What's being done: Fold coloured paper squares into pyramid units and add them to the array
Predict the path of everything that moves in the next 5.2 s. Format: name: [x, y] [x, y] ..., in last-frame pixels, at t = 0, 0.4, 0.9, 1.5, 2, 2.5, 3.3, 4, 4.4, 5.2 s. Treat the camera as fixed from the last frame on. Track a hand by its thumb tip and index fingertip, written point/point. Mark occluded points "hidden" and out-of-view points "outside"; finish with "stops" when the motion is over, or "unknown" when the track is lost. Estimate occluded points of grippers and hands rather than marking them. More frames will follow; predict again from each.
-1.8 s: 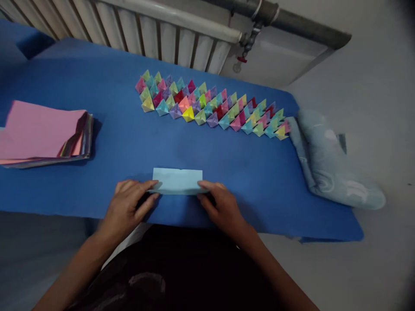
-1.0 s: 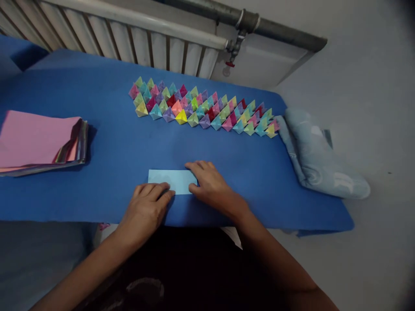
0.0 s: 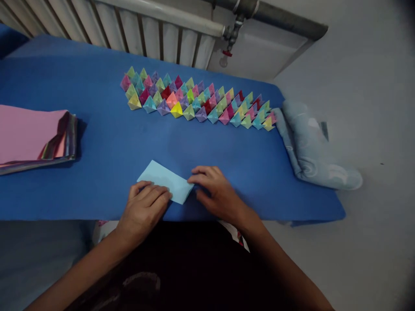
light blue origami paper: [166, 181] [162, 180] [161, 178] [162, 177] [161, 178] [163, 181] [183, 190] [188, 188] [188, 186] [185, 179]
left hand: [166, 197]/[173, 196] [165, 195]/[168, 193] [166, 189]/[163, 191] [165, 188]/[161, 188] [149, 202]/[168, 192] [165, 203]/[164, 193] [168, 185]/[167, 183] [179, 196]/[184, 191] [183, 198]/[185, 194] [183, 190]/[180, 192]
right hand: [199, 187]/[186, 183] [190, 190]/[185, 189] [188, 183]/[189, 188] [190, 183]/[191, 185] [191, 183]/[187, 184] [185, 196]/[180, 184] [179, 182]/[175, 166] [202, 191]/[195, 181] [212, 186]/[205, 189] [206, 186]/[206, 190]

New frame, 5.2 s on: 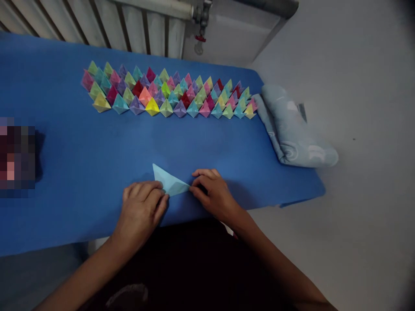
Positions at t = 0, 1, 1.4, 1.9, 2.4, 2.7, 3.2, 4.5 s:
light blue origami paper: [169, 182] [168, 183] [168, 187] [168, 183] [185, 155] [192, 139] [187, 128] [196, 133]
left hand: [166, 194]/[165, 196] [153, 210]/[165, 198] [154, 207]/[163, 198] [155, 192]/[151, 176] [181, 161]/[173, 163] [183, 129]/[179, 137] [187, 121]/[183, 129] [189, 131]/[182, 140]
right hand: [191, 186]/[192, 190] [182, 190]/[182, 181] [186, 194]/[186, 194] [183, 191]/[177, 183] [197, 163]/[194, 154] [200, 141]/[198, 130] [195, 132]/[195, 126] [206, 111]/[201, 119]

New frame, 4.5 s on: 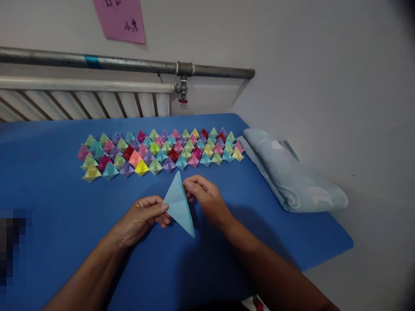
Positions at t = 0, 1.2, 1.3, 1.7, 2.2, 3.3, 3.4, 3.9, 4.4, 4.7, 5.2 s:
light blue origami paper: [179, 205] [181, 215] [181, 216] [180, 219] [181, 215] [170, 223] [169, 223] [167, 216] [169, 215] [172, 208] [172, 211]
left hand: [171, 204]/[166, 211] [170, 212]/[167, 216] [170, 213]/[166, 217] [171, 215]/[167, 221] [172, 213]/[167, 217] [169, 197]/[170, 211] [170, 200]/[169, 211] [168, 199]/[164, 209] [171, 202]/[169, 209] [174, 207]/[170, 214] [162, 210]/[163, 202]
right hand: [186, 182]/[184, 187] [184, 190]/[183, 191] [185, 190]/[183, 191] [184, 193]/[180, 192] [180, 208]/[174, 200] [177, 216]/[163, 207] [178, 220]/[163, 207] [177, 199]/[175, 194] [171, 206]/[178, 206] [176, 199]/[180, 193] [178, 204]/[172, 206]

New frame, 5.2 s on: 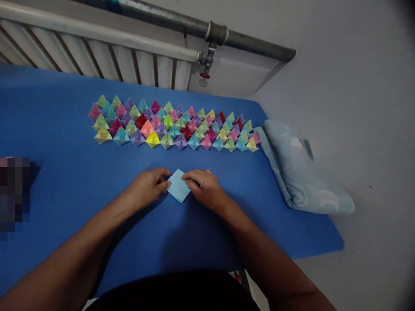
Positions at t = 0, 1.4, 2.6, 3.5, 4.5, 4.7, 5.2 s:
left hand: [169, 183]/[171, 176] [173, 193]/[174, 187] [174, 195]/[173, 189] [172, 192]/[173, 188] [169, 181]/[166, 186] [169, 180]/[165, 186] [167, 180]/[165, 182]
right hand: [186, 180]/[180, 181] [187, 194]/[184, 183] [188, 193]/[184, 183] [188, 188]/[186, 188] [191, 181]/[194, 186] stops

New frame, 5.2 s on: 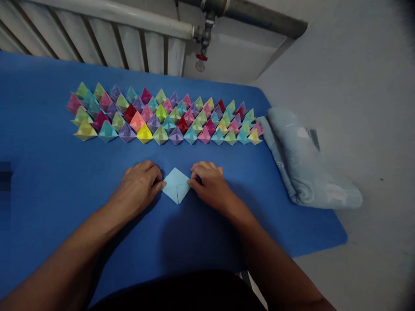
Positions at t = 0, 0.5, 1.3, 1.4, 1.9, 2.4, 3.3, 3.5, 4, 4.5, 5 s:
left hand: [163, 180]/[160, 181] [162, 189]/[178, 185] [170, 188]/[177, 187] [177, 188]/[183, 186] [169, 197]/[177, 182] [169, 194]/[174, 184] [164, 187]/[166, 185] [163, 185]/[165, 185] [164, 182]/[162, 185] [164, 181]/[161, 185] [163, 179]/[164, 178]
right hand: [190, 179]/[194, 184] [189, 179]/[193, 181] [192, 178]/[195, 180] [192, 178]/[194, 181] [192, 178]/[196, 181] [193, 178]/[195, 181] [177, 184]/[175, 186] [177, 183]/[176, 185] [176, 182]/[177, 185] [178, 181]/[178, 183] [178, 181]/[172, 182]

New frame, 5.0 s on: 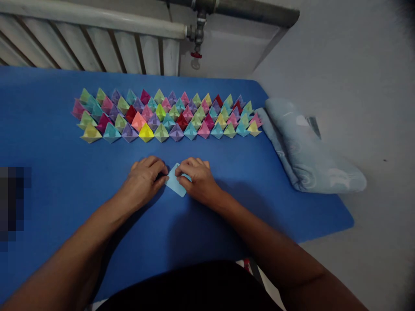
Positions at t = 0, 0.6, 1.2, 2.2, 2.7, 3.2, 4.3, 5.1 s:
light blue origami paper: [178, 180] [178, 181] [177, 181] [180, 180] [180, 150] [188, 155] [180, 166] [178, 168]
left hand: [166, 174]/[167, 174] [166, 176]/[176, 174] [157, 194]/[167, 180] [173, 169]/[177, 165] [176, 154]/[167, 147] [189, 163]/[178, 156] [175, 161]/[173, 165] [174, 169]/[173, 170]
right hand: [181, 175]/[176, 177] [179, 171]/[173, 168] [178, 172]/[173, 166] [187, 164]/[185, 150] [194, 149]/[191, 150] [188, 154]/[186, 157] [181, 165]/[179, 166] [182, 167]/[186, 173]

